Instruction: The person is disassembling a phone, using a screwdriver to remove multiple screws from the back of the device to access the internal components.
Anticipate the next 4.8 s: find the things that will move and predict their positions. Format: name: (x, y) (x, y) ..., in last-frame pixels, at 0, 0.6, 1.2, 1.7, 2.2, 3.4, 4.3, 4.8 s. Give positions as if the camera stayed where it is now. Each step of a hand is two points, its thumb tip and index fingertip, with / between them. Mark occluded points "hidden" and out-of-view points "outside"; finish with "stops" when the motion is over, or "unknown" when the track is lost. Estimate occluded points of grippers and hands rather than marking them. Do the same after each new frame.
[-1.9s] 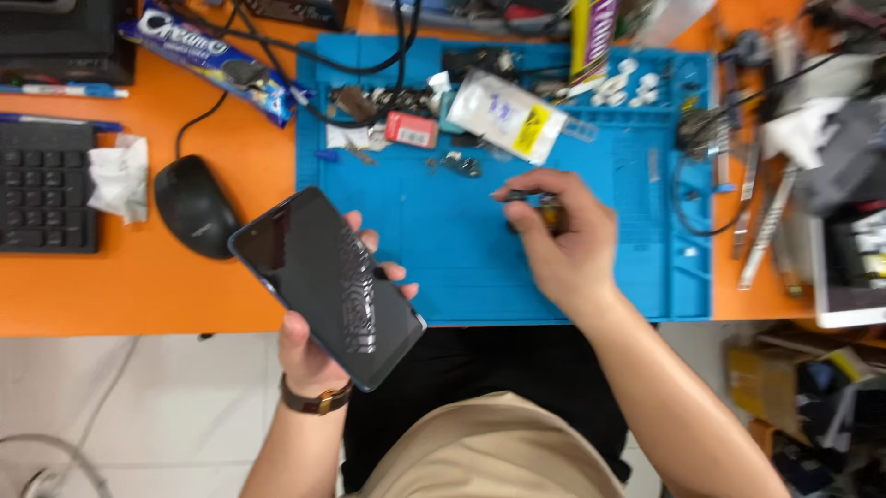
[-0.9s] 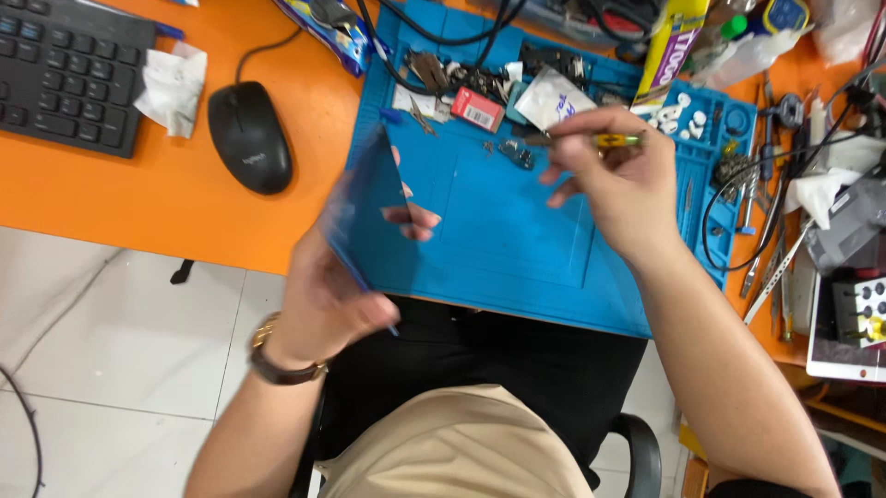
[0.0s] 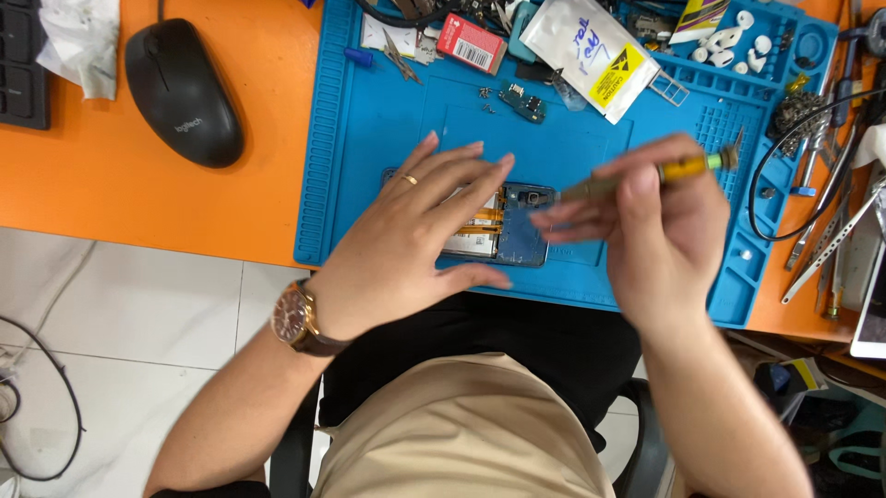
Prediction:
yellow and olive precision screwdriver: (644, 177) (658, 262) (647, 279) (646, 252) (615, 230) hidden (638, 243) (600, 277)
left hand: (508, 289)/(513, 165) (532, 274)/(533, 258) (520, 279)/(529, 261) (521, 276)/(503, 282) (524, 266)/(505, 273) (530, 286)/(494, 276) (526, 272)/(509, 259) (514, 265)/(501, 267)
right hand: (630, 178)/(601, 175) (655, 261)/(616, 251) (638, 276)/(603, 261) (625, 246)/(614, 232) (586, 223)/(582, 215) (544, 227)/(621, 229) (583, 248)/(585, 225) (582, 279)/(582, 259)

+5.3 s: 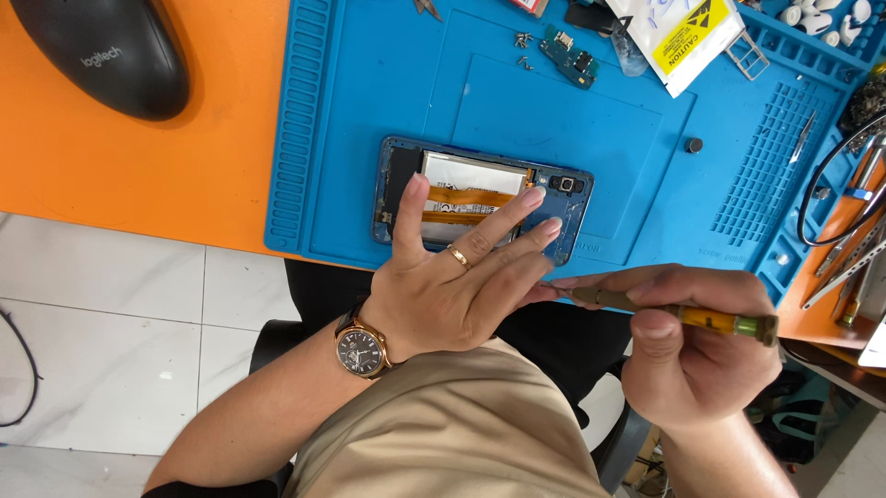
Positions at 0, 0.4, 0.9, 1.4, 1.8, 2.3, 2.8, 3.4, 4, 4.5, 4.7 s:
yellow and olive precision screwdriver: (667, 313) (665, 215) (631, 209) (634, 213) (632, 219) (619, 242) (623, 230) (623, 230) (614, 256) (602, 278) (600, 274)
left hand: (555, 279)/(541, 265) (545, 363)/(486, 334) (538, 354)/(485, 340) (538, 350)/(488, 337) (538, 349)/(490, 337) (539, 351)/(491, 336) (529, 306)/(500, 313) (528, 300)/(510, 303) (521, 303)/(492, 316) (528, 304)/(502, 310) (528, 304)/(503, 308)
right hand: (648, 312)/(646, 286) (655, 198)/(650, 202) (610, 192)/(595, 216) (618, 194)/(605, 216) (607, 201)/(594, 224) (592, 238)/(598, 226) (597, 224)/(602, 216) (602, 219)/(602, 219) (583, 252)/(599, 234) (559, 276)/(586, 255) (558, 273)/(584, 250)

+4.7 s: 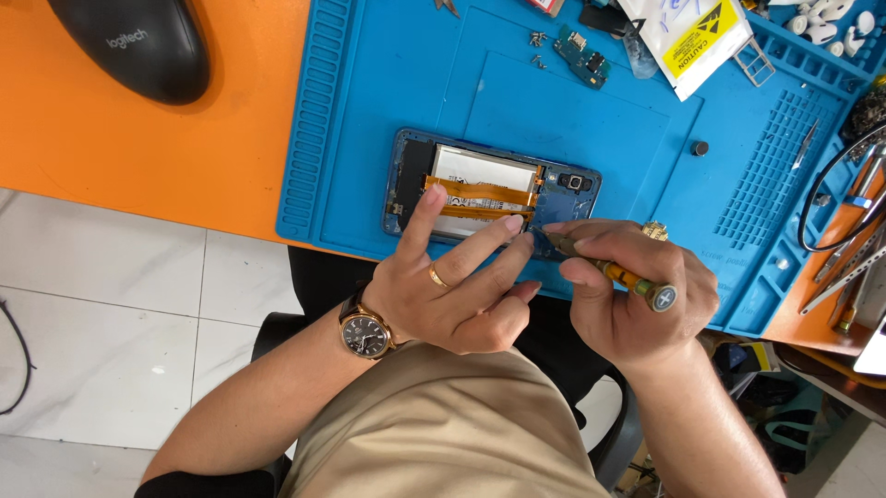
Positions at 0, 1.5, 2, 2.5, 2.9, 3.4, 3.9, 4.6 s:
yellow and olive precision screwdriver: (609, 268) hidden hidden hidden hidden (660, 377) (789, 245) (669, 192)
left hand: (536, 296)/(513, 299) (478, 362)/(475, 343) (214, 116)/(255, 88) (308, 139)/(334, 127) (420, 244)/(440, 198) (530, 359)/(622, 365) (425, 413)/(428, 219) (494, 232)/(477, 167)
right hand: (567, 266)/(594, 244) (555, 258)/(572, 250) (555, 287)/(591, 262) (542, 226)/(619, 262) (566, 238)/(586, 274) (629, 351)/(643, 341) (763, 242)/(778, 211) (660, 190)/(647, 169)

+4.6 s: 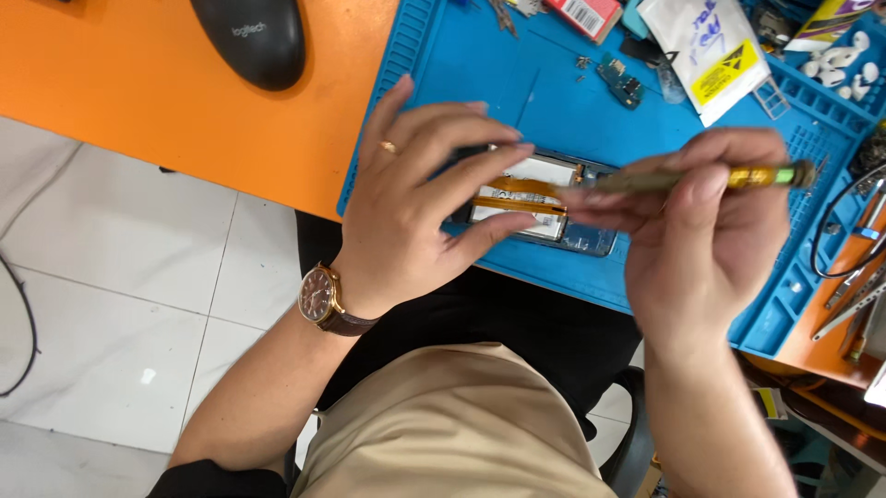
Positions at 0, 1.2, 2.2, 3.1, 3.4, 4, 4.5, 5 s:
yellow and olive precision screwdriver: (699, 178) (635, 250) (674, 184) (628, 166) (615, 161) (612, 179) (609, 196) (570, 221)
left hand: (536, 214)/(527, 154) (519, 223)/(516, 218) (517, 208)/(521, 196) (517, 214)/(521, 206) (518, 215)/(518, 203) stops
right hand: (694, 170)/(678, 163) (622, 246)/(620, 224) (637, 177)/(650, 146) (648, 145)/(676, 147) (614, 163)/(687, 152) (626, 160)/(676, 156) (611, 215)/(616, 185) (575, 248)/(581, 214)

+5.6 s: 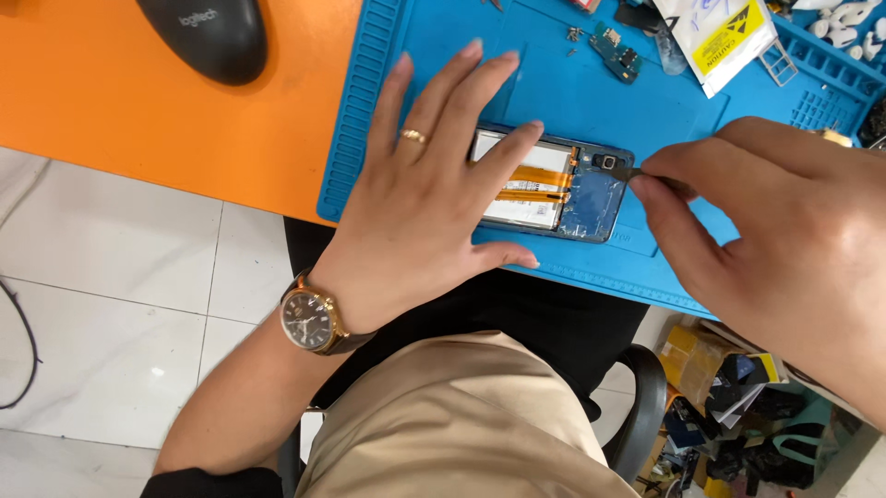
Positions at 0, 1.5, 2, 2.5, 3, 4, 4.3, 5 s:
yellow and olive precision screwdriver: (651, 178) hidden hidden (752, 41) (711, 37) (781, 154) (775, 158) (766, 166)
left hand: (534, 268)/(535, 131) (549, 252)/(556, 142) (555, 252)/(557, 143) (555, 250)/(562, 136) stops
right hand: (641, 187)/(652, 171) (647, 159)/(675, 185) (632, 158)/(654, 188) (719, 32)/(741, 31) (685, 29)/(703, 24) (776, 155)/(772, 140) (767, 156)/(762, 144) (749, 158)/(756, 150)

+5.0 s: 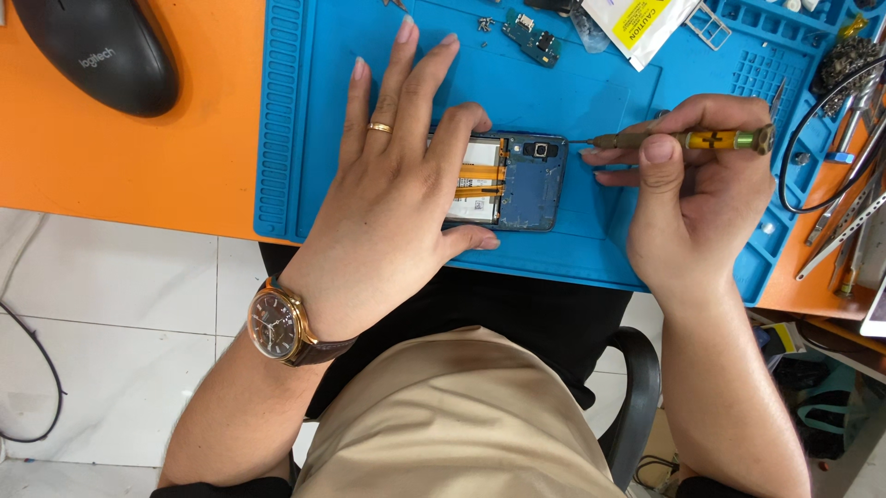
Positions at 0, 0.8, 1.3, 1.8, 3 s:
yellow and olive precision screwdriver: (676, 141) (650, 162) (637, 127) (595, 239) (591, 245)
left hand: (497, 242)/(478, 132) (496, 236)/(506, 135) (496, 239)/(497, 199) (498, 232)/(488, 213) (493, 229)/(479, 229)
right hand: (653, 136)/(669, 126) (611, 166)/(634, 140) (618, 161)/(615, 111) (589, 238)/(617, 225) (583, 242)/(614, 237)

